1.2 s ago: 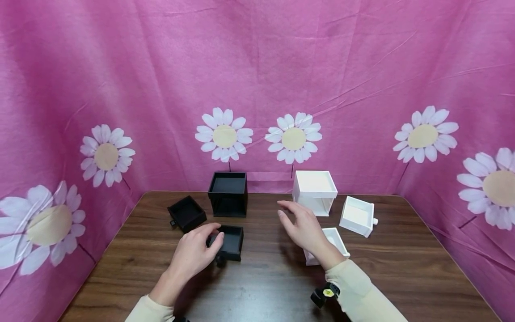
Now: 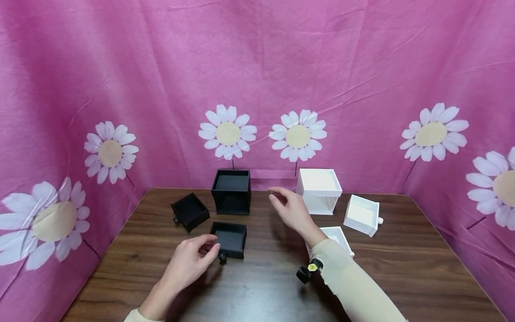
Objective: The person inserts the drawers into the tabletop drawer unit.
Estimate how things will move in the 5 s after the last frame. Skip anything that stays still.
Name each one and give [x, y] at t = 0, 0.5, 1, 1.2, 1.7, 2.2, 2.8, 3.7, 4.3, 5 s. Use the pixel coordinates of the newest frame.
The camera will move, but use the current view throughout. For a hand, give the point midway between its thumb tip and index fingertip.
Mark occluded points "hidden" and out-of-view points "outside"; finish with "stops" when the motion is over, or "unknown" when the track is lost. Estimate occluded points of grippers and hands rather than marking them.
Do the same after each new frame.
left hand: [222, 246] [222, 254] [223, 260] [223, 260] [224, 262] [226, 261] [229, 260] [229, 259] [227, 257] [226, 251]
right hand: [275, 194] [269, 189] [261, 185] [257, 184] [252, 182] [249, 181] stops

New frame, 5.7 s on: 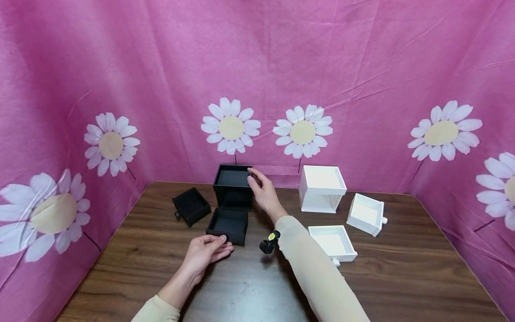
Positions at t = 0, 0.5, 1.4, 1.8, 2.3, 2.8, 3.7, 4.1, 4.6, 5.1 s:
black drawer with knob: [228, 225] [229, 221] [231, 215] [231, 214] [231, 212] [232, 209] [233, 207] [233, 206] stops
left hand: [230, 241] [232, 237] [234, 230] [234, 228] [234, 226] [235, 223] [236, 221] [237, 219] [237, 215] [238, 213]

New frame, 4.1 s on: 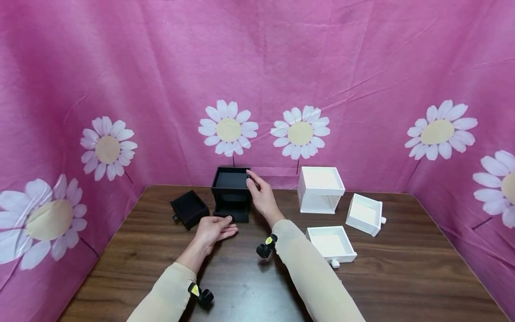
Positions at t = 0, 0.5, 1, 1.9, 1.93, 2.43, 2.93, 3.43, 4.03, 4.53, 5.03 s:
left hand: [235, 221] [236, 217] [237, 215] [236, 211] [236, 211] [232, 215] [236, 220] [231, 223] [218, 225] [209, 227] [197, 229]

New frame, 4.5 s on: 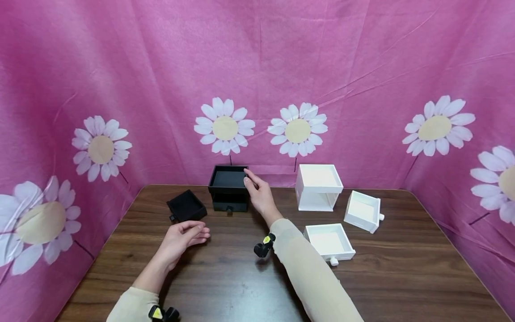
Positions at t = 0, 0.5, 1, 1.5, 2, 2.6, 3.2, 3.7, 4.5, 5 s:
left hand: [206, 227] [194, 229] [183, 227] [171, 226] [169, 225] [172, 219] [176, 219] [176, 221] [180, 225] [180, 224]

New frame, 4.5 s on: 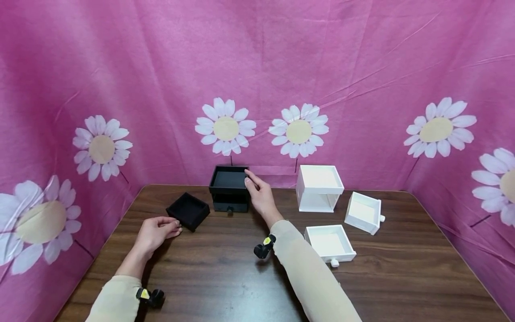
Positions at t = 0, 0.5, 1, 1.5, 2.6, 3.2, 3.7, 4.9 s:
black drawer with knob: [188, 212] [186, 212] [187, 214] [193, 214] [210, 215] [217, 214] [219, 212] [225, 209]
left hand: [180, 225] [180, 225] [181, 227] [188, 227] [209, 230] [218, 230] [221, 228] [228, 226]

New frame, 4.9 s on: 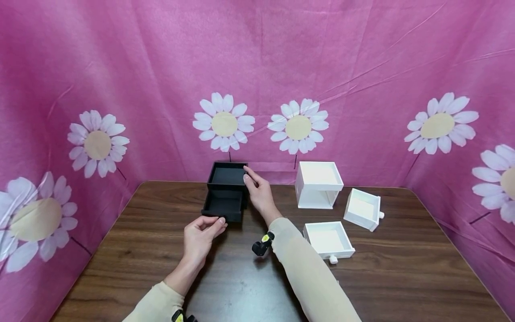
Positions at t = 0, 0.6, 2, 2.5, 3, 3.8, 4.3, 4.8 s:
black drawer with knob: [223, 206] [226, 206] [226, 201] [225, 200] [226, 198] [226, 196] stops
left hand: [226, 223] [228, 223] [229, 215] [229, 212] [229, 209] [231, 204] [231, 201] [232, 199]

